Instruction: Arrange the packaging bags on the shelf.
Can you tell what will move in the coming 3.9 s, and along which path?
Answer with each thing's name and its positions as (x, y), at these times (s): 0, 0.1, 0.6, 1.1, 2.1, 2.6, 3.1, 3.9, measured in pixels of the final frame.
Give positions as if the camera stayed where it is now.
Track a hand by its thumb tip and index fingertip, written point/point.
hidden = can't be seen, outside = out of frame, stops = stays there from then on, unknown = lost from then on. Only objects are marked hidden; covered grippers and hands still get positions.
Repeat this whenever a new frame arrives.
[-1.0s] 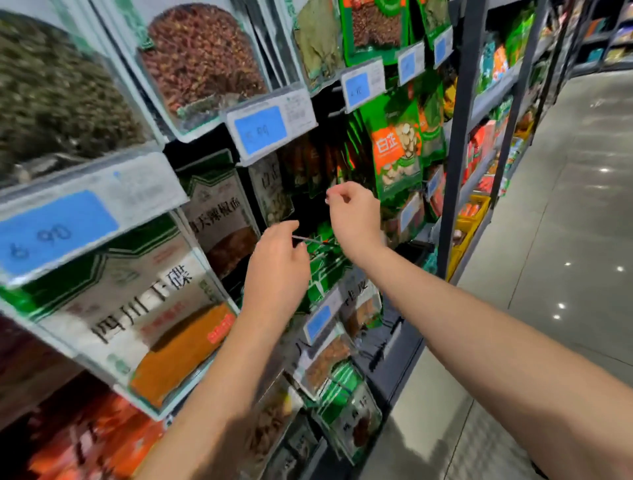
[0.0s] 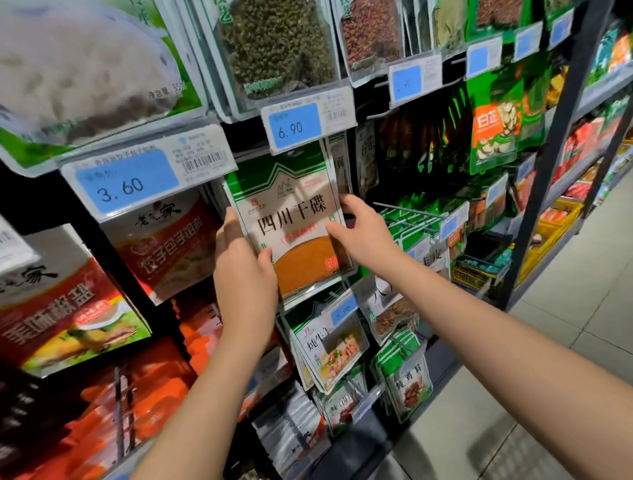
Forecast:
green and white chili powder packet: (292, 223) (294, 223) (296, 226) (298, 222) (306, 218) (320, 216) stops
left hand: (264, 242)/(222, 201) (265, 241)/(223, 199) (266, 244)/(236, 218) (254, 219)/(238, 213) (247, 243)/(246, 227) outside outside outside
right hand: (327, 218)/(341, 188) (330, 218)/(342, 188) (327, 231)/(336, 197) (321, 211)/(337, 187) (332, 222)/(346, 196) (123, 383)/(123, 390) outside outside

